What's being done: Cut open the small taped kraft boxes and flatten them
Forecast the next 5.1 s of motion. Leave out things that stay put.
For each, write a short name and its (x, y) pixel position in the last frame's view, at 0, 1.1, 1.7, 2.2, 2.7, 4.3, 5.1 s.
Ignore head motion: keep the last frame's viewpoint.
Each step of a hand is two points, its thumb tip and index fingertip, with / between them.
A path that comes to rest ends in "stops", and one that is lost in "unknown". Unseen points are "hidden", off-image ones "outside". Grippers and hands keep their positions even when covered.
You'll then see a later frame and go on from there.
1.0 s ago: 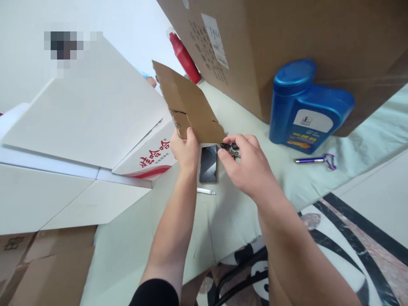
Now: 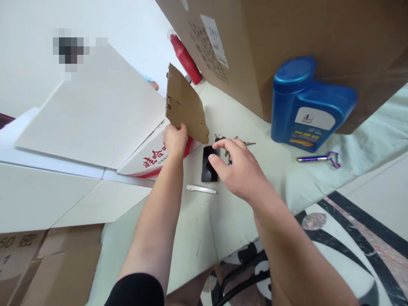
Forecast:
flattened kraft box: (186, 105) (184, 110) (184, 109) (195, 150) stops
left hand: (182, 124)/(183, 127) (185, 121)/(189, 131) (192, 125)/(191, 134) (197, 135)/(191, 145) (170, 201)/(160, 214) (85, 284)/outside (78, 304)/outside
right hand: (211, 155)/(211, 150) (210, 156)/(209, 152) (207, 158)/(207, 154) (200, 163)/(201, 158) (187, 187)/(190, 179) unknown

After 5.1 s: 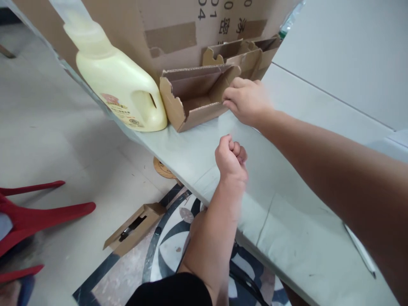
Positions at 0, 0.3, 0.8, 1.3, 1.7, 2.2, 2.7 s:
small taped kraft box: (199, 96) (228, 113) (342, 206) (391, 248) (392, 251) (373, 241) (389, 236)
left hand: (227, 138)/(224, 153) (230, 126)/(227, 167) (326, 169)/(312, 186) (329, 188)/(335, 193) (336, 189)/(324, 186) (335, 179)/(330, 184) (352, 173)/(338, 173)
right hand: (224, 102)/(224, 106) (248, 121)/(243, 124) (357, 237)/(351, 237) outside/(389, 294) outside outside/(403, 281) outside/(371, 265)

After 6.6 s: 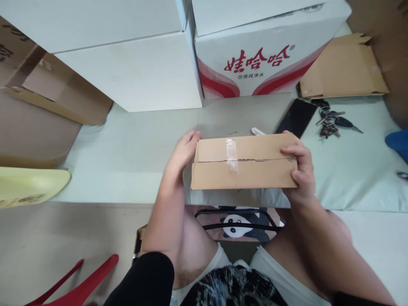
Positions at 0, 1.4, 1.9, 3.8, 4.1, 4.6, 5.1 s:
small taped kraft box: (245, 162) (247, 162) (260, 163) (269, 165) stops
white utility knife: (258, 132) hidden (403, 139) hidden (320, 185) stops
left hand: (203, 134)/(202, 143) (225, 167)/(225, 151) (238, 169)/(237, 152) (246, 162)/(247, 153) stops

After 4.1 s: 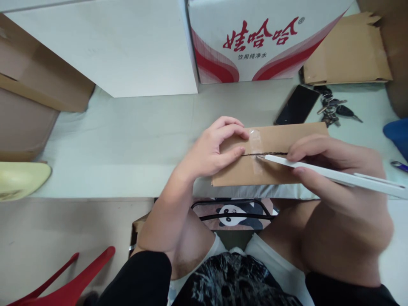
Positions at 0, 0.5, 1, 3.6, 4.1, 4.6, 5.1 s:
small taped kraft box: (270, 154) (271, 154) (271, 154) (276, 158) (273, 164) (266, 155) (264, 150)
left hand: (244, 151)/(247, 141) (245, 151)/(248, 142) (245, 150)/(247, 141) (245, 149)/(240, 131) (243, 180)/(243, 114) (233, 149)/(229, 100) (223, 139)/(225, 117)
right hand: (288, 166)/(290, 167) (292, 169)/(296, 170) (288, 167)/(289, 167) (344, 158)/(303, 151) (341, 170)/(292, 160) (335, 167)/(285, 160) (321, 167)/(305, 160)

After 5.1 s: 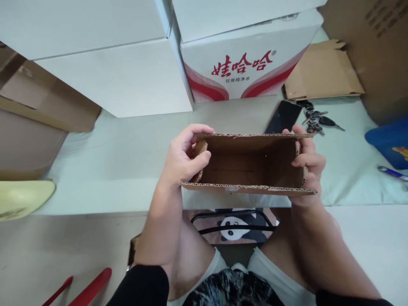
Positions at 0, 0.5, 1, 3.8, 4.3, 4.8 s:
small taped kraft box: (249, 162) (250, 162) (257, 155) (257, 137) (256, 133) (262, 131)
left hand: (211, 154)/(212, 135) (193, 148)/(207, 134) (173, 144)/(194, 119) (214, 155)/(202, 114) (231, 166)/(213, 119) (225, 175)/(229, 135)
right hand: (300, 176)/(287, 170) (320, 209)/(301, 166) unknown

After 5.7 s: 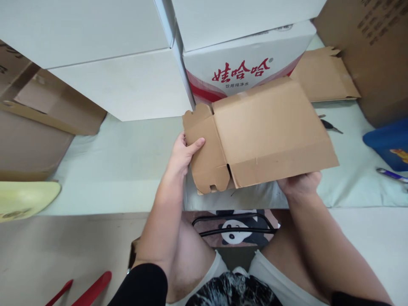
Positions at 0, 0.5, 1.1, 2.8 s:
small taped kraft box: (258, 136) (250, 124) (268, 117) hidden
left hand: (207, 138)/(194, 130) (203, 135)/(181, 129) (212, 136)/(188, 129) (228, 144)/(224, 145)

